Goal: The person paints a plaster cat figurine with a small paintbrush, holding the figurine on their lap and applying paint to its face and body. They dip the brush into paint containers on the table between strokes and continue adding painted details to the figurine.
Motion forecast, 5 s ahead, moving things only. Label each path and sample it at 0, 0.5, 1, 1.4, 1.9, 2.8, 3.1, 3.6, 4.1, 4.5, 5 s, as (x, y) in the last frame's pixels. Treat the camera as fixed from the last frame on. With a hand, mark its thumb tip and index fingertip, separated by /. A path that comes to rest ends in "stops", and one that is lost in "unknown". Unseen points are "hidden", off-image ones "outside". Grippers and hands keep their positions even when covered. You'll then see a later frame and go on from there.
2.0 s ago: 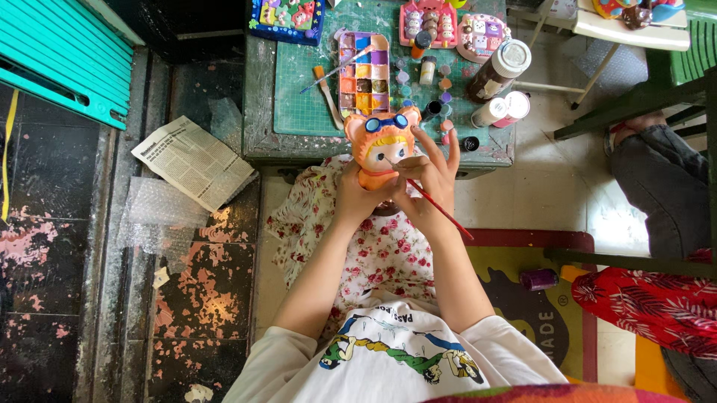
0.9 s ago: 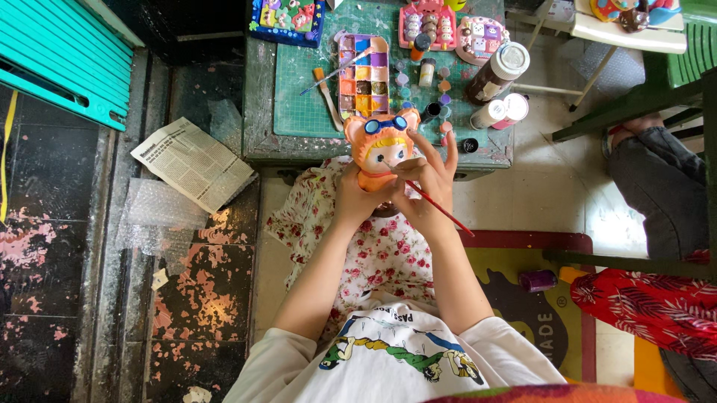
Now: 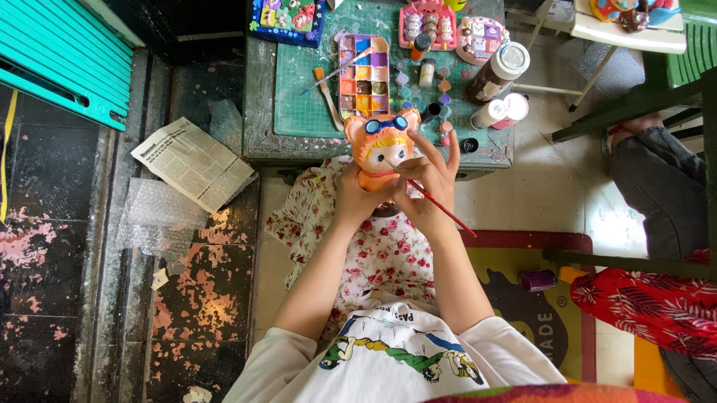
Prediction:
thin red paintbrush: (434, 201) (433, 201) (503, 192) (460, 195) (467, 191) (451, 192) (454, 192) (456, 190) (484, 187) (484, 188) (478, 189)
right hand: (403, 174)/(406, 173) (402, 177)/(406, 175) (470, 167)/(476, 171) (428, 177)/(436, 177) (433, 173)/(440, 173) (417, 174)/(424, 175) (419, 174)/(426, 174) (424, 174)/(433, 174) (450, 170)/(455, 173) (455, 173)/(459, 176) (440, 172)/(446, 173)

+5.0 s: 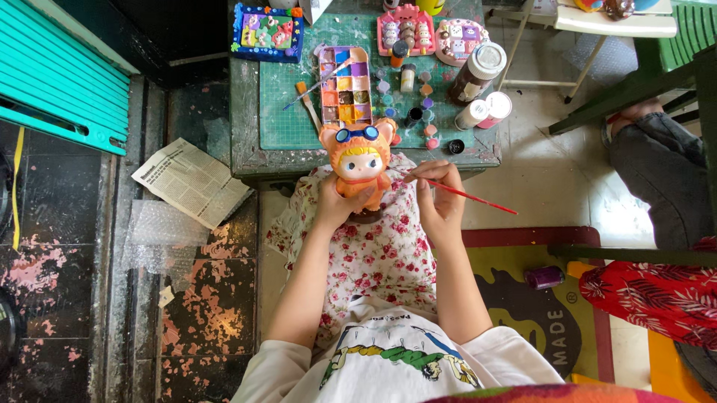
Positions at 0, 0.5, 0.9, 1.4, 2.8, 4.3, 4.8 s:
thin red paintbrush: (455, 191) (430, 189) (430, 189) (435, 182) (450, 194) (423, 202) (427, 202)
right hand: (417, 177)/(422, 178) (398, 178)/(405, 175) (396, 179)/(401, 176) (403, 175)/(408, 172) (416, 177)/(423, 179) (391, 183)/(400, 181) (396, 182)/(404, 180)

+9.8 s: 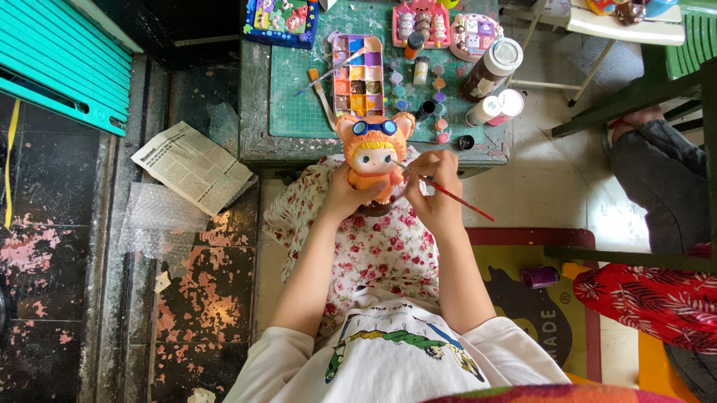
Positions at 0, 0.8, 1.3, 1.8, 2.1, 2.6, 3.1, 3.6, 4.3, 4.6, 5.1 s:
thin red paintbrush: (444, 191) (476, 196) (441, 197) (439, 197) (440, 197) (441, 196) (437, 194) (437, 194) (442, 194) (474, 192) (429, 192)
right hand: (412, 175)/(421, 175) (445, 178)/(451, 178) (416, 182)/(421, 178) (411, 183)/(415, 179) (412, 183)/(414, 179) (412, 182)/(416, 178) (412, 181)/(416, 177) (412, 183)/(416, 179) (416, 179)/(422, 177) (436, 171)/(444, 171) (402, 176)/(410, 176)

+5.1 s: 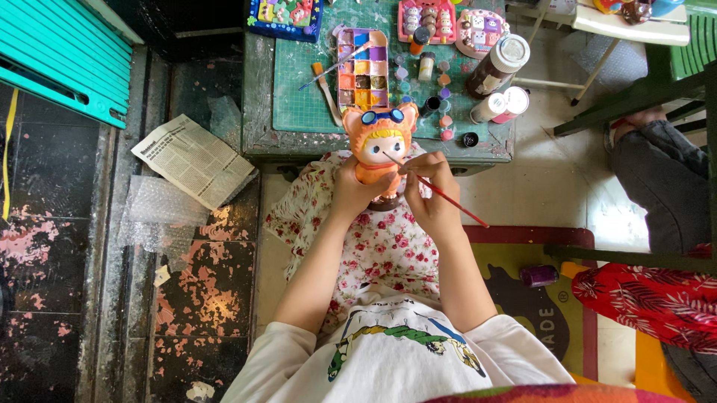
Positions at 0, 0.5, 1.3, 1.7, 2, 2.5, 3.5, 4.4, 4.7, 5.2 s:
thin red paintbrush: (436, 189) (429, 189) (432, 189) (433, 190) (487, 193) (464, 190) (470, 193) (445, 190) stops
right hand: (408, 173)/(418, 173) (402, 174)/(412, 171) (404, 175)/(414, 172) (407, 175)/(416, 173) (451, 164)/(461, 170) (437, 179)/(445, 179) (447, 180)/(450, 179) (423, 178)/(427, 173) stops

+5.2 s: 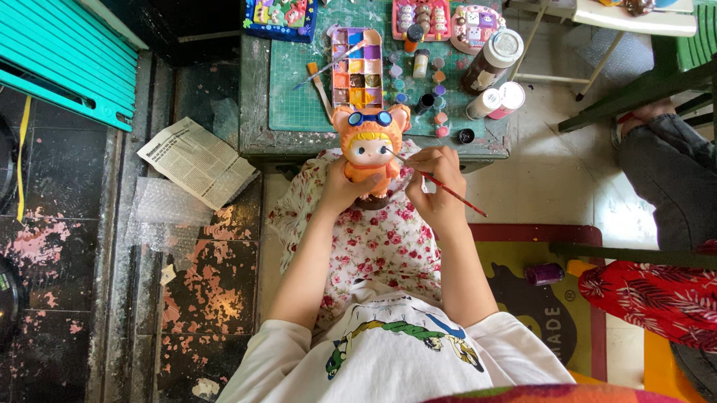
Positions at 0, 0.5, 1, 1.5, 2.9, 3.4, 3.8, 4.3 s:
thin red paintbrush: (436, 182) (435, 182) (439, 181) (465, 182) (467, 174) (452, 184) (454, 182) (444, 175)
right hand: (415, 170)/(417, 167) (413, 172)/(415, 168) (416, 171)/(418, 166) (439, 167)/(437, 165) (466, 168)/(460, 166) (441, 171)/(443, 167) (423, 162)/(429, 164) (408, 159)/(415, 159)

